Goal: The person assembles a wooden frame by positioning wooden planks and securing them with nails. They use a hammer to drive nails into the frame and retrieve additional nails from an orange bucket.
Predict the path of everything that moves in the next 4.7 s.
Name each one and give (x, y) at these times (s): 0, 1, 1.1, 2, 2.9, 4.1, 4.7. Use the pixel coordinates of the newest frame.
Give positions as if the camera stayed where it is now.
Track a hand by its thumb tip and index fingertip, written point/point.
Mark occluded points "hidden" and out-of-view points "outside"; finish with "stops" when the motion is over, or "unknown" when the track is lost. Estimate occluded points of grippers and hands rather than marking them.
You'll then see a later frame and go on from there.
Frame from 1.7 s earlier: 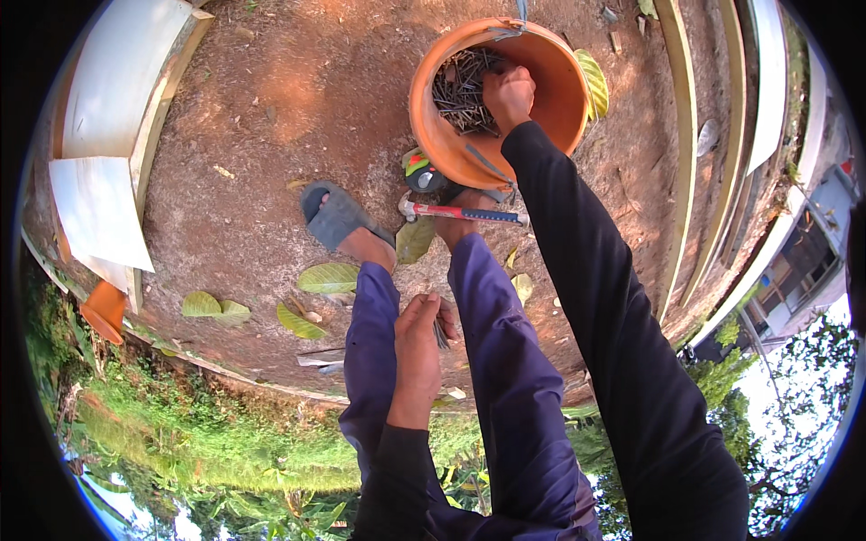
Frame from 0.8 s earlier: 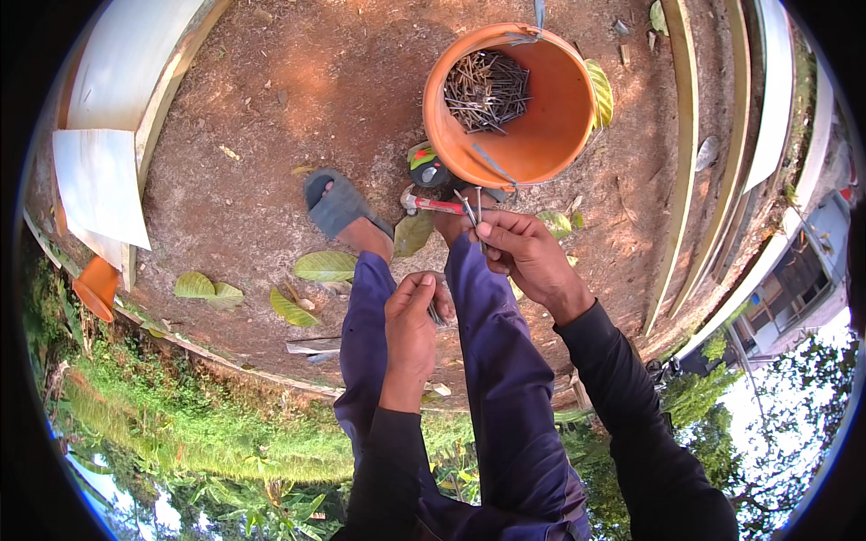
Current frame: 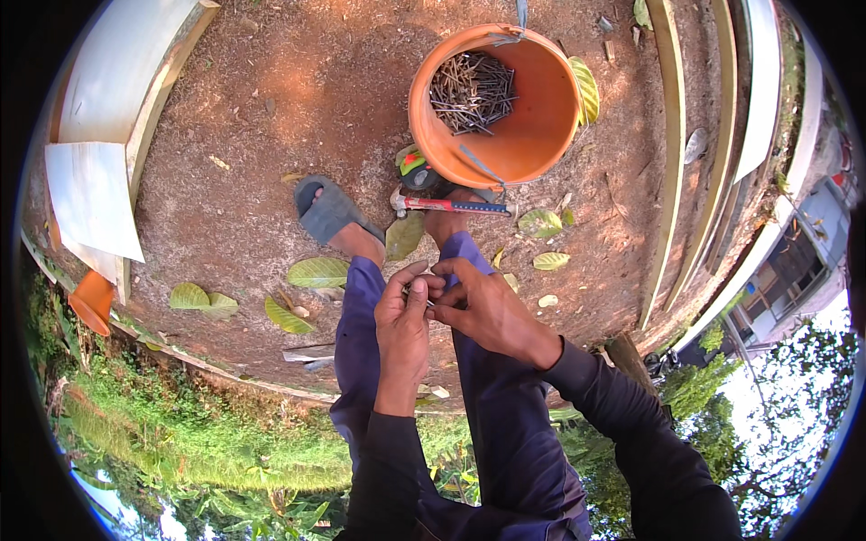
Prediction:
bunch of metal nails: (428, 298) (427, 319) (428, 318) (423, 317) (419, 306) (420, 291) (422, 296)
left hand: (419, 279)/(424, 266) (416, 280)/(431, 282) (416, 279)/(431, 282) (412, 278)/(427, 279) (400, 270)/(421, 271) stops
right hand: (437, 313)/(441, 280) (473, 119)/(481, 109) (471, 119)/(479, 111) (453, 80)/(456, 64) (457, 170)/(466, 183) (433, 308)/(447, 305) (448, 266)/(452, 274)

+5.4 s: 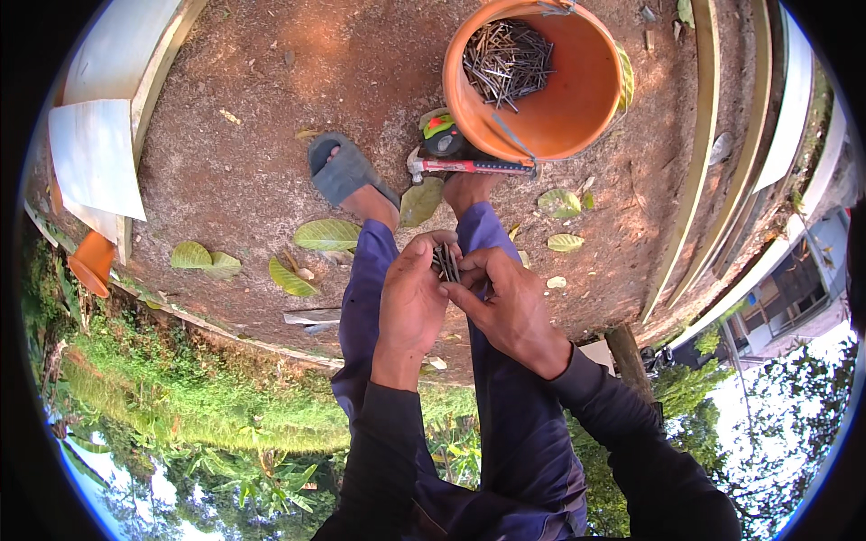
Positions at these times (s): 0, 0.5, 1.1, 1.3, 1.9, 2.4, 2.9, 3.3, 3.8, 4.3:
bunch of metal nails: (445, 262) (436, 275) (439, 267) (444, 270) (451, 276) (455, 280) (451, 284) (454, 287) (454, 284) (446, 265)
left hand: (414, 241)/(446, 239) (401, 238)/(438, 254) (403, 235)/(436, 242) (424, 240)/(443, 242) (456, 252)/(462, 229) (458, 251)/(469, 239) (456, 251)/(467, 242) (456, 251)/(469, 247) (453, 248)/(465, 246) (436, 238)/(454, 245)
right hand: (448, 292)/(470, 269) (438, 302)/(457, 286) (485, 239)/(500, 232) (518, 169)/(529, 170) (505, 83)/(510, 66) (498, 87)/(505, 79) (532, 66)/(527, 65) (505, 88)/(510, 89) (503, 92)/(500, 103) (454, 280)/(466, 282)

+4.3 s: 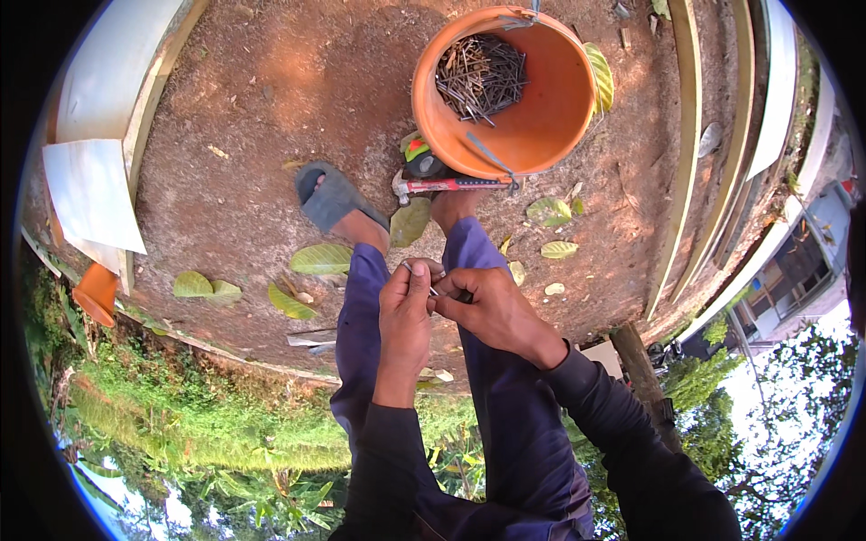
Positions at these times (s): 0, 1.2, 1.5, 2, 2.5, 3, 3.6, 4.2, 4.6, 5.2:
bunch of metal nails: (429, 288) (431, 298) (436, 292) (433, 303) stops
left hand: (417, 263)/(436, 268) (422, 267)/(435, 271) (424, 265)/(439, 273) (426, 266)/(431, 243) (430, 269)/(441, 262) stops
right hand: (438, 302)/(451, 303) (448, 295)/(438, 310) (446, 295)/(442, 308) (488, 65)/(490, 52) (493, 99)/(491, 94) (478, 102)/(476, 90) (467, 96)/(469, 85) (487, 84)/(491, 79) (458, 91)/(465, 81) (452, 60)/(460, 58)

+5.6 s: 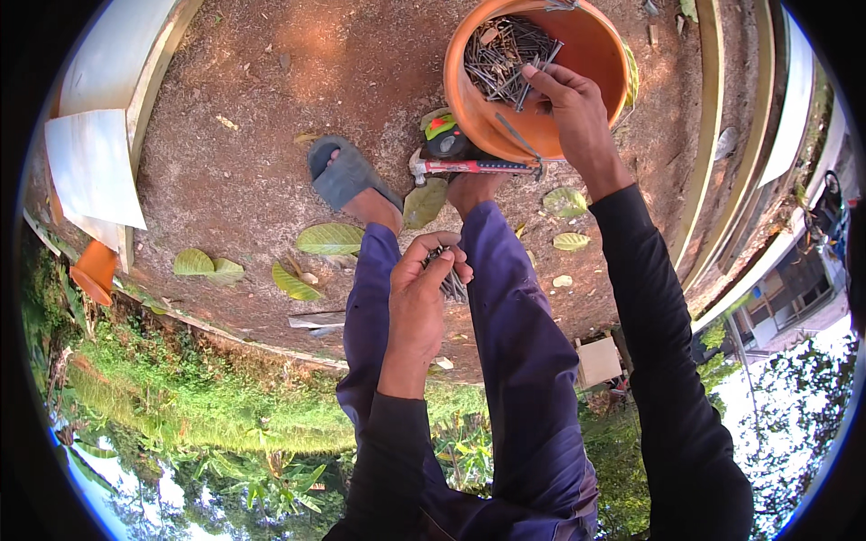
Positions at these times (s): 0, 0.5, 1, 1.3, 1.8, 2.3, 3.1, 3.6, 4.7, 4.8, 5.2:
red-handled claw hammer: (468, 166) (468, 166) (468, 166) (455, 166) (450, 228) (600, 319) (462, 329) (134, 92) (191, 487) (225, 496) hidden
bunch of metal nails: (449, 277) (436, 260) (439, 283) (449, 285) (405, 371) outside outside (214, 540) (161, 380) (155, 340) (166, 233)
left hand: (446, 251)/(458, 241) (395, 234)/(441, 238) (415, 240)/(439, 242) (432, 244)/(451, 224) (379, 337)/(403, 330) outside outside (196, 534)/(196, 533) (154, 381)/(161, 374) (148, 340)/(156, 334) (165, 234)/(171, 236)
right hand: (527, 71)/(520, 86) (447, 297)/(456, 291) (474, 211)/(472, 192) (465, 172)/(463, 154) (474, 237)/(486, 225) (598, 342)/(607, 333) (511, 374)/(510, 352) (164, 175)/(190, 138) (211, 511)/(212, 517) (238, 512)/(242, 521) (224, 493)/(229, 500)

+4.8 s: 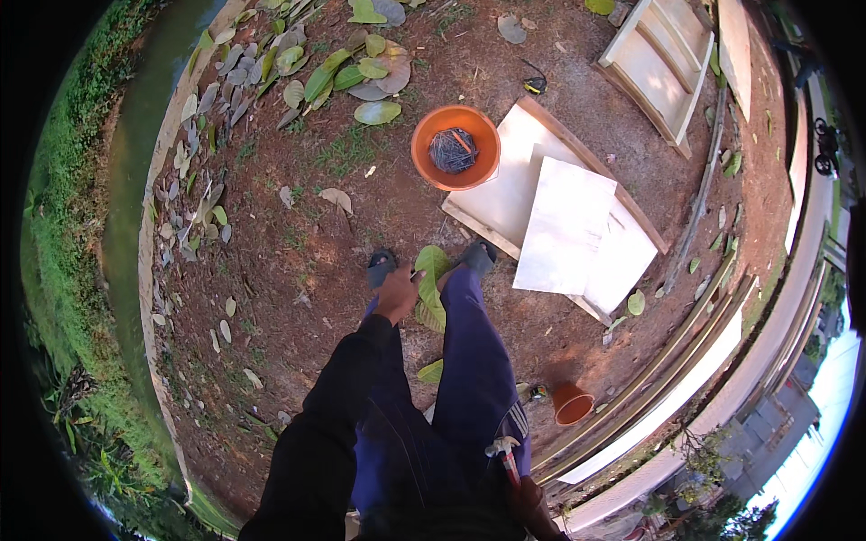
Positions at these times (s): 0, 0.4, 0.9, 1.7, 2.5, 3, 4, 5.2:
red-handled claw hammer: (510, 465) hidden hidden (414, 321) (557, 45) outside outside (660, 164)
bunch of metal nails: (414, 276) (439, 229) (452, 246) (473, 119) (568, 79) (576, 106) hidden hidden
left hand: (423, 271)/(412, 271) (443, 233)/(434, 232) (459, 248)/(449, 246) (479, 122)/(468, 124) (570, 81)/(564, 79) (574, 103)/(573, 103) outside (658, 126)/(653, 122)
right hand: (503, 481)/(516, 484) (488, 467)/(501, 471) (467, 448)/(478, 450) (374, 343)/(394, 351) (543, 17)/(528, 30) outside unknown

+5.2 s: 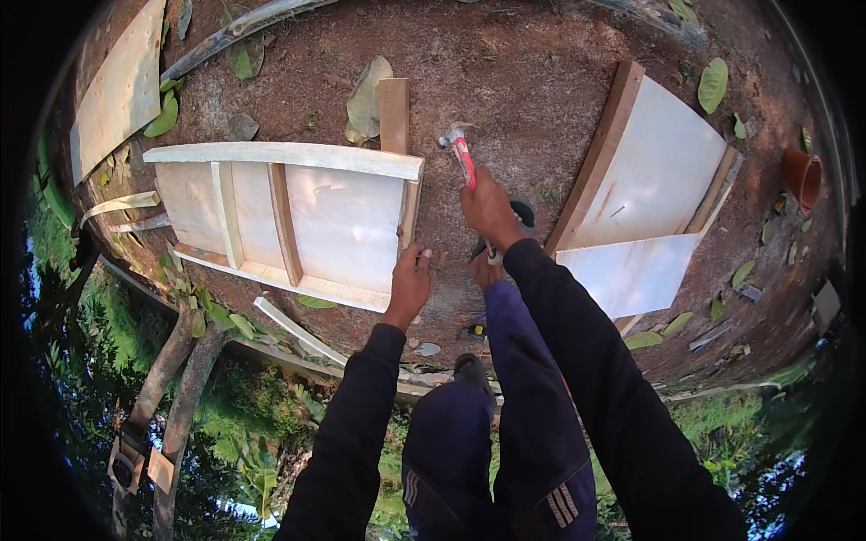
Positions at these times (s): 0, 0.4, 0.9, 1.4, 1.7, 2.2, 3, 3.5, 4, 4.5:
red-handled claw hammer: (465, 165) (385, 63) (410, 76) (435, 89) (506, 125) (516, 121) (509, 142) (475, 143) (465, 128) (502, 166)
single metal nail: hidden (364, 158) (367, 162) (355, 150) (351, 150) (345, 152) (409, 139) (421, 142) (422, 143) (412, 138)
brown wooden plank: (394, 115) (393, 118) (413, 128) (417, 117) stops
wooden frame with plywood backing and crosspieces: (284, 223) (288, 222) (286, 225) (281, 219) (269, 206) stops
left hand: (423, 250)/(422, 254) (368, 156)/(372, 157) (361, 156)/(366, 157) (361, 151)/(363, 152) (359, 147)/(355, 151) (355, 153)/(356, 151) (410, 147)/(406, 148) (419, 150)/(414, 152) (421, 154)/(416, 151) (414, 145)/(416, 135)
right hand: (463, 190)/(475, 181) (399, 82)/(402, 74) (415, 90)/(420, 83) (440, 105)/(441, 89) (502, 141)/(509, 122) (516, 138)/(521, 120) (513, 165)/(509, 163) (492, 179)/(490, 169) (486, 165)/(491, 165) (512, 205)/(526, 202)

